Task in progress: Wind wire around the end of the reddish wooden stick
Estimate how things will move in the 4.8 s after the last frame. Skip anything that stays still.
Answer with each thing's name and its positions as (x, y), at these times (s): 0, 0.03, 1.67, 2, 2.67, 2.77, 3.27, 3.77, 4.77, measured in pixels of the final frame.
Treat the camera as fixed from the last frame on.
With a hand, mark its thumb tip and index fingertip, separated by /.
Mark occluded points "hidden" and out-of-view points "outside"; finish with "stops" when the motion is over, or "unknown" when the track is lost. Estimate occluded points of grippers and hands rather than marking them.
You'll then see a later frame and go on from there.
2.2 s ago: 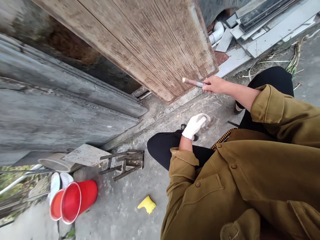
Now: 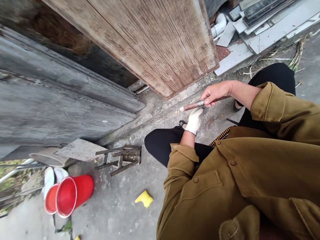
reddish wooden stick: (202, 103) (202, 102) (201, 91) (202, 91) (216, 114) (215, 113) (203, 89) (216, 116) (205, 106)
coil of thin metal wire: hidden hidden (198, 109) (201, 110) (206, 113) (206, 113) (206, 111) (202, 112) (196, 112)
right hand: (204, 107)/(210, 107) (203, 106)/(210, 106) (199, 96)/(204, 98) (198, 96)/(204, 98) (220, 111)/(222, 110) (218, 112)/(221, 111) (200, 93)/(205, 97) (219, 115)/(219, 114) (209, 110)/(213, 109)

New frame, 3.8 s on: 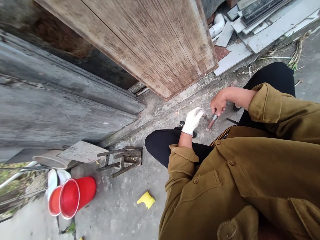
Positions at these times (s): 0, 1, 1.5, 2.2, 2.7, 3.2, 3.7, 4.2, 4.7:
reddish wooden stick: (215, 116) (204, 107) (205, 102) (204, 96) (205, 89) (205, 101) (192, 65) (190, 65) (189, 64)
coil of thin metal wire: (201, 113) (195, 112) (198, 114) (190, 112) (193, 112) (184, 104) (174, 85) (175, 81) (177, 80)
bent brown stick: (209, 122) (209, 122) (211, 129) (207, 122) stops
left hand: (204, 111)/(204, 114) (201, 108)/(201, 112) (203, 111)/(204, 113) (194, 108)/(195, 111) (198, 111)/(199, 113) (190, 105)/(190, 106) (179, 86)/(182, 83) (178, 79)/(179, 81) (178, 76)/(181, 79)
right hand: (218, 115)/(218, 114) (208, 111)/(212, 110) (205, 107)/(211, 106) (203, 101)/(211, 102) (203, 94)/(208, 94) (206, 104)/(215, 101) (182, 66)/(191, 69) (177, 63)/(183, 63) (177, 62)/(185, 62)

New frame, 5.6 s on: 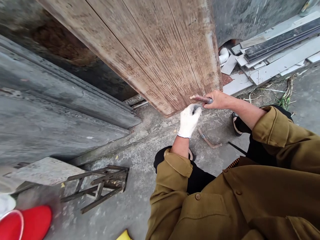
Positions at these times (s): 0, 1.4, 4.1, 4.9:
reddish wooden stick: (209, 101) (202, 109) (207, 106) (204, 117)
coil of thin metal wire: (197, 109) (197, 113) (198, 114) (195, 119)
left hand: (199, 109)/(201, 109) (199, 113)/(197, 117) (201, 117)/(202, 117) (202, 119)/(201, 119)
right hand: (204, 107)/(206, 106) (201, 111)/(201, 109) (204, 111)/(204, 111) (205, 117)/(204, 117)

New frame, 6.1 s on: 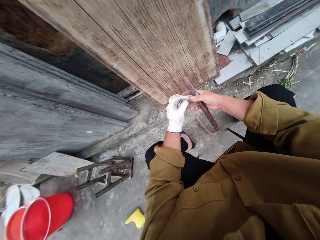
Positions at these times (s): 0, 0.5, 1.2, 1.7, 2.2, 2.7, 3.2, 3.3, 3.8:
reddish wooden stick: (201, 103) (202, 99) (203, 98) (202, 98) (200, 97) (204, 87) (201, 95) (201, 95) (196, 95)
coil of thin metal wire: (183, 102) (182, 105) (185, 101) (184, 102) (187, 102) (188, 100) (193, 98) (193, 99) (190, 100)
left hand: (187, 100)/(189, 100) (186, 105)/(184, 105) (186, 103)/(187, 102) (187, 101)/(186, 102) (190, 104)/(190, 105) (185, 100)/(186, 90) (192, 100)/(189, 84) (194, 98)/(188, 83) (196, 110)/(192, 93)
right hand: (187, 100)/(184, 97) (190, 105)/(192, 103) (192, 101)/(195, 98) (187, 100)/(192, 96) (193, 97)/(193, 94) (189, 90)/(193, 85) (189, 95)/(193, 94) (189, 94)/(193, 95) (192, 97)/(193, 95)

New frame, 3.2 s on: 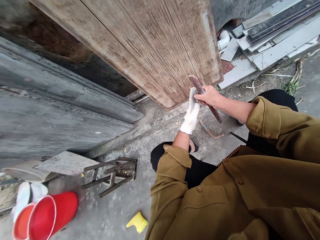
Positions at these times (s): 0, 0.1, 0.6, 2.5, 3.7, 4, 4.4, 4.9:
left hand: (196, 103)/(193, 88) (197, 101)/(193, 87) (200, 112)/(195, 97) unknown
right hand: (193, 98)/(197, 98) (193, 98)/(197, 98) (196, 101)/(197, 98) (199, 100)/(202, 99) (201, 105)/(200, 105) (199, 101)/(201, 102) (198, 101)/(201, 101) (199, 101)/(199, 99)

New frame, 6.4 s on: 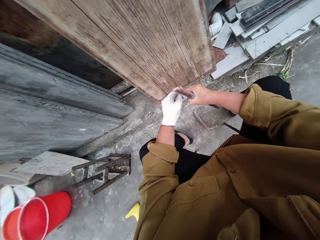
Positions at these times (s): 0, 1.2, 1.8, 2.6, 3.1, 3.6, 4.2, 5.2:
reddish wooden stick: (193, 96) (195, 88) (207, 87) (198, 82) (207, 118) (193, 82) (193, 82) (194, 70)
coil of thin metal wire: (178, 97) (179, 96) (180, 101) (183, 107) (183, 103) (191, 103) stops
left hand: (184, 98)/(187, 100) (184, 98)/(185, 94) (183, 102)/(187, 102) (184, 107)/(188, 107) (184, 105)/(188, 104) (194, 104)/(196, 106) (193, 99)/(195, 103) (195, 101)/(195, 106)
right hand: (190, 94)/(190, 93) (181, 96)/(187, 93) (185, 85)/(192, 81) (198, 87)/(191, 85) (214, 118)/(211, 113) (192, 85)/(197, 87) (191, 88)/(198, 89) (187, 73)/(194, 78)

